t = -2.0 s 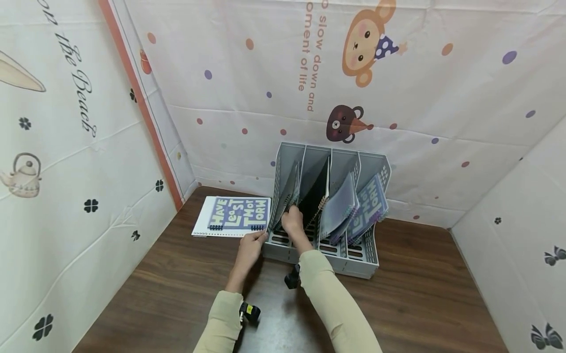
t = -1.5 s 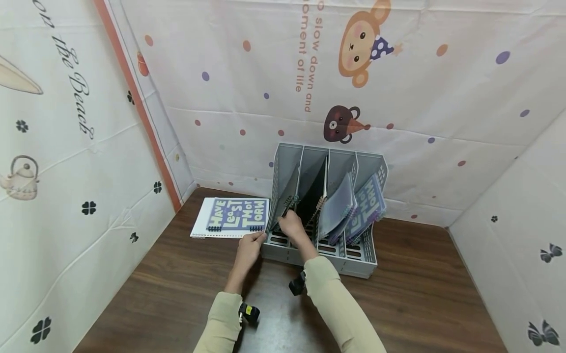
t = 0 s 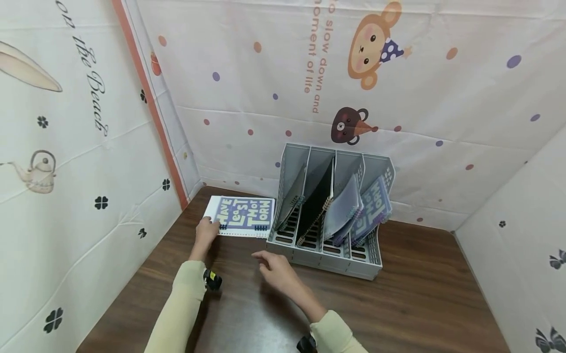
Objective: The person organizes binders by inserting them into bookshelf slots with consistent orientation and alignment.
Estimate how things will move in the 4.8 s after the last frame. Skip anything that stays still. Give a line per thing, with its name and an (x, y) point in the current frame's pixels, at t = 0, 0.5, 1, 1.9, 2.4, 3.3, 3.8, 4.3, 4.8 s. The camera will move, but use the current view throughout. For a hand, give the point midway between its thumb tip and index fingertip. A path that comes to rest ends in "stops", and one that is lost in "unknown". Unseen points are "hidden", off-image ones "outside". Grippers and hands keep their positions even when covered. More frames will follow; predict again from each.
purple lettered binder notebook: (244, 213) (247, 211) (248, 209) (242, 206) (235, 204) (232, 193) (246, 198) (276, 208) (323, 220)
left hand: (213, 222) (217, 211) (220, 208) (219, 206) (215, 206) (238, 205) (240, 209) (249, 222) (275, 225)
right hand: (257, 261) (252, 253) (250, 241) (245, 230) (246, 219) (242, 210) (258, 226) (285, 234) (332, 250)

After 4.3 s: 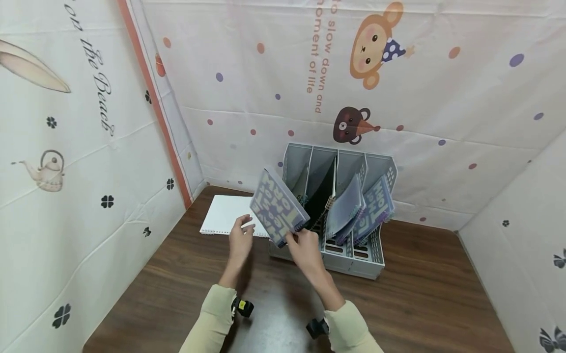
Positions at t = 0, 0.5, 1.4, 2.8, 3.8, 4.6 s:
purple lettered binder notebook: (279, 207) (325, 219) (407, 230) (377, 201) (374, 208) (373, 210)
left hand: (252, 221) (278, 224) (279, 225) (279, 226) (278, 225) (260, 219)
right hand: (288, 233) (334, 249) (415, 268) (373, 233) (369, 242) (331, 260)

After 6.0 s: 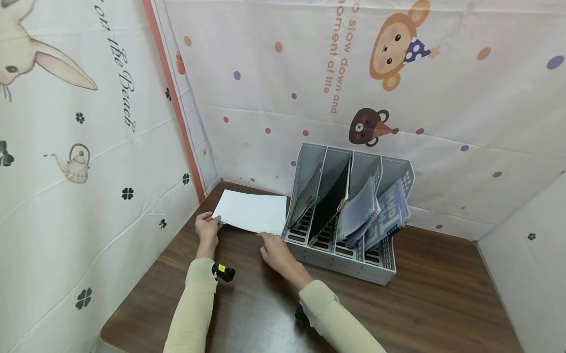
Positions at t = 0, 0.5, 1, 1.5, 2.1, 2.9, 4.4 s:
white spiral notebook: (251, 212) (252, 203) (251, 189) (255, 192) (272, 199) (329, 221) (396, 212)
left hand: (215, 216) (221, 204) (242, 193) (261, 192) (267, 190) (276, 221) (288, 226)
right hand: (261, 241) (255, 223) (259, 213) (266, 213) (281, 217) (351, 255) (397, 245)

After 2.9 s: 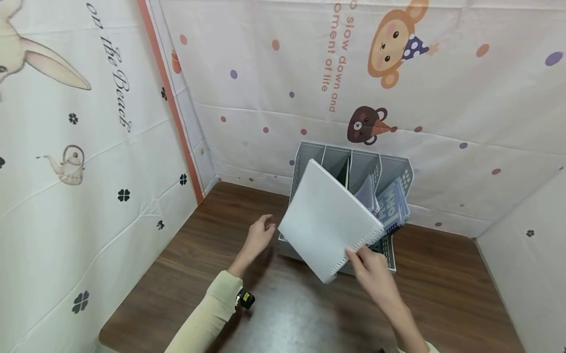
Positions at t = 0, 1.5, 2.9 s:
white spiral notebook: (328, 221) (395, 211) (361, 204)
left hand: (275, 221) (287, 226) (287, 227)
right hand: (350, 254) (397, 244) (357, 230)

